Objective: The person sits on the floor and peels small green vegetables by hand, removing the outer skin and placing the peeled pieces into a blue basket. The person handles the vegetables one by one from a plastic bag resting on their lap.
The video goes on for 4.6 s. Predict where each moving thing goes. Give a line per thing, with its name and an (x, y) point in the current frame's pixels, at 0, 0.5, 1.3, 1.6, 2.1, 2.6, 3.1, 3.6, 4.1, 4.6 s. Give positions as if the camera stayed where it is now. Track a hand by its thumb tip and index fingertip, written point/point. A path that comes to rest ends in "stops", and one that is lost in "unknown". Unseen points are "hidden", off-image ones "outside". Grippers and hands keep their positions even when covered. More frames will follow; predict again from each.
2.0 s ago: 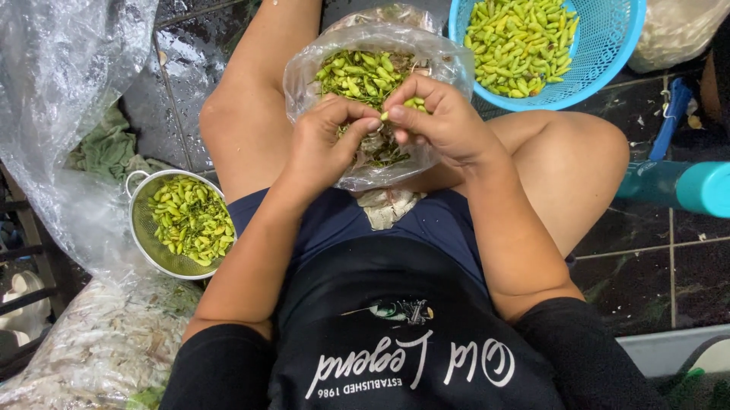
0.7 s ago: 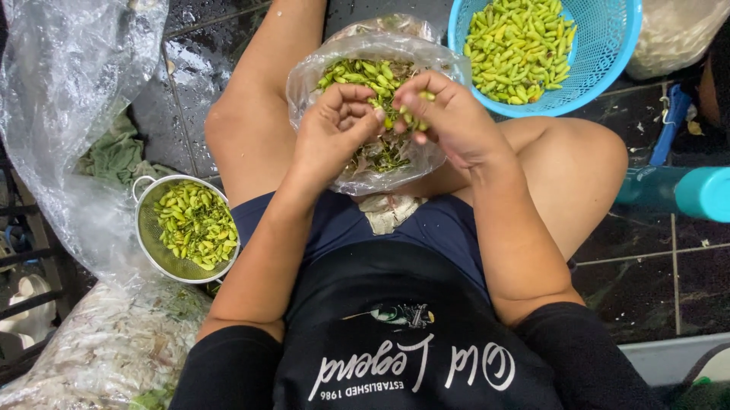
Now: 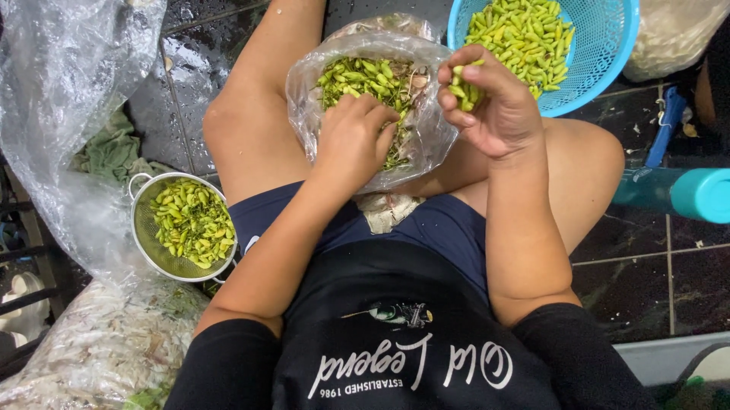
handful of green chilies: (464, 89) (451, 97) (410, 113) (412, 120) (396, 126) (403, 108) (407, 112) (417, 126) hidden hidden
left hand: (393, 125)/(394, 120) (399, 122)/(385, 117) (374, 102)/(370, 106) (366, 130)/(359, 131) (358, 140)/(348, 138) (374, 133)/(360, 126) (378, 129)/(369, 122) (364, 121)/(371, 131) (385, 159)/(373, 159) (386, 110)/(382, 96)
right hand: (461, 75)/(458, 67) (457, 56)/(436, 75) (382, 123)/(383, 109) (391, 121)/(387, 109) (386, 100)/(382, 108) (376, 116)/(381, 107) (377, 113)/(378, 112) (390, 134)/(380, 134) (541, 31)/outside (418, 107)/(405, 94)

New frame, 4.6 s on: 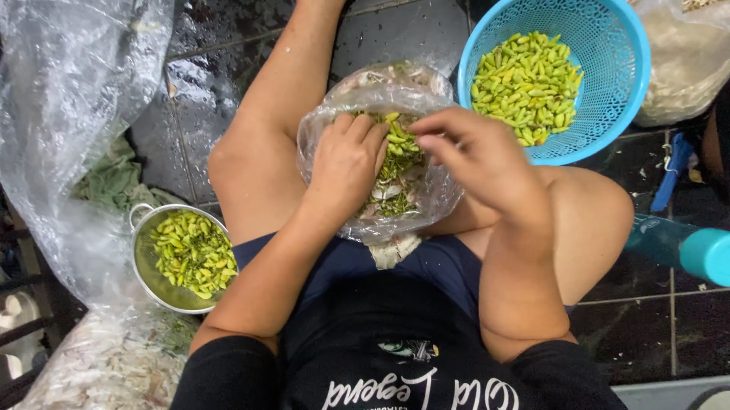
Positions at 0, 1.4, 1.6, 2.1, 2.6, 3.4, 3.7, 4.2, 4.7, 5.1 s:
handful of green chilies: hidden (457, 134) (453, 137) (441, 166) (444, 155) (472, 127) (449, 132) (454, 129) (468, 110) (464, 116)
left hand: (389, 138)/(385, 125) (416, 153)/(410, 147) (410, 144)/(409, 152) (404, 171)/(403, 183) (408, 167)/(409, 165) (394, 118)/(387, 118) (397, 139)/(399, 134) (411, 187)/(409, 188) (424, 124)/(409, 128) (394, 130)/(398, 125)
right hand: (422, 141)/(409, 127) (422, 159)/(426, 134) (416, 154)/(418, 143) (413, 180)/(417, 181) (420, 164)/(423, 162) (455, 125)/(454, 117) (416, 141)/(412, 124) (450, 117)/(449, 121) (467, 100)/(460, 89) (444, 116)/(441, 108)

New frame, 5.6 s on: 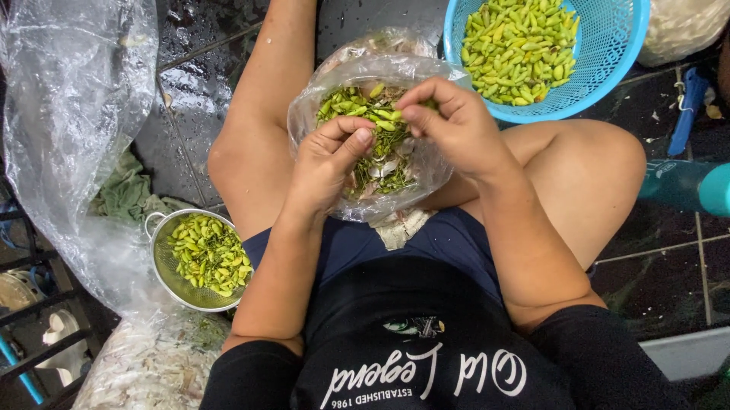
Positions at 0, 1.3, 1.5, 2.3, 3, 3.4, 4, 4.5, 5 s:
handful of green chilies: (429, 106) (427, 114) (431, 111) (432, 99) (412, 120) (419, 115) (436, 109) (426, 101) (419, 122)
small green chili: hidden hidden hidden hidden (382, 121) (409, 99) hidden hidden hidden
small green chili: hidden hidden hidden hidden hidden hidden hidden (383, 110) (391, 124)
left hand: (368, 132)/(374, 125) (383, 95)/(384, 81) (357, 96)/(359, 88) (366, 98)/(370, 92) (369, 120)/(369, 123) (362, 127)/(367, 135) (387, 142)/(381, 128) (373, 121)/(368, 117) (376, 131)/(384, 135)
right hand: (403, 110)/(399, 102) (412, 92)/(412, 95) (416, 88)/(416, 88) (407, 95)/(399, 89) (382, 127)/(378, 116) (409, 107)/(412, 102) (424, 91)/(424, 83) (401, 106)/(399, 98) (397, 103)/(393, 109)

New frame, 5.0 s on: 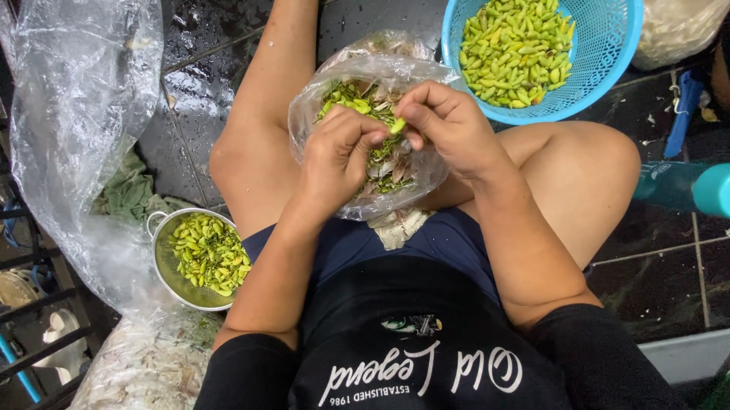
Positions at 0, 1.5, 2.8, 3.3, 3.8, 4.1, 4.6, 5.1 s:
clear plastic bag of chilies and scraps: (374, 132) (374, 132) (374, 132) (374, 132) (372, 128) (366, 122) (375, 122) (372, 118)
handful of green chilies: (424, 123) (414, 132) (451, 94) (449, 88) hidden hidden hidden hidden
left hand: (382, 131)/(390, 136) (385, 131)/(392, 136) (402, 101)/(396, 93) (412, 94)/(401, 90) (369, 118)/(376, 120) (382, 107)/(400, 82) (366, 89)/(376, 89) (378, 66)/(382, 74)
right hand: (402, 104)/(399, 110) (405, 99)/(394, 110) (448, 66)/(437, 69) (423, 90)/(411, 83) (443, 103)/(441, 100) (441, 83)/(440, 66) (438, 89)/(441, 69) (440, 82)/(441, 62)

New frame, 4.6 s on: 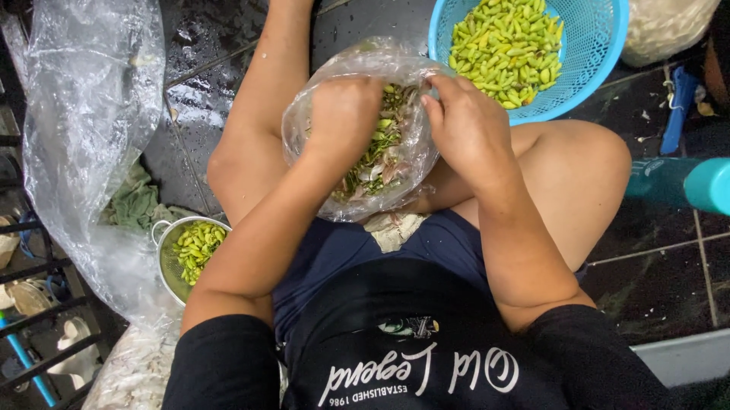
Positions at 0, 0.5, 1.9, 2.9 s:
clear plastic bag of chilies and scraps: (365, 132) (364, 128) (350, 131) (350, 131)
handful of green chilies: hidden hidden (414, 108) (395, 123)
left hand: (359, 99)/(369, 98) (369, 77)/(374, 84) (370, 135)/(372, 127) (358, 133)/(354, 135)
right hand: (427, 98)/(430, 78) (429, 91)/(429, 71) (407, 89)/(406, 87) (363, 123)/(365, 114)

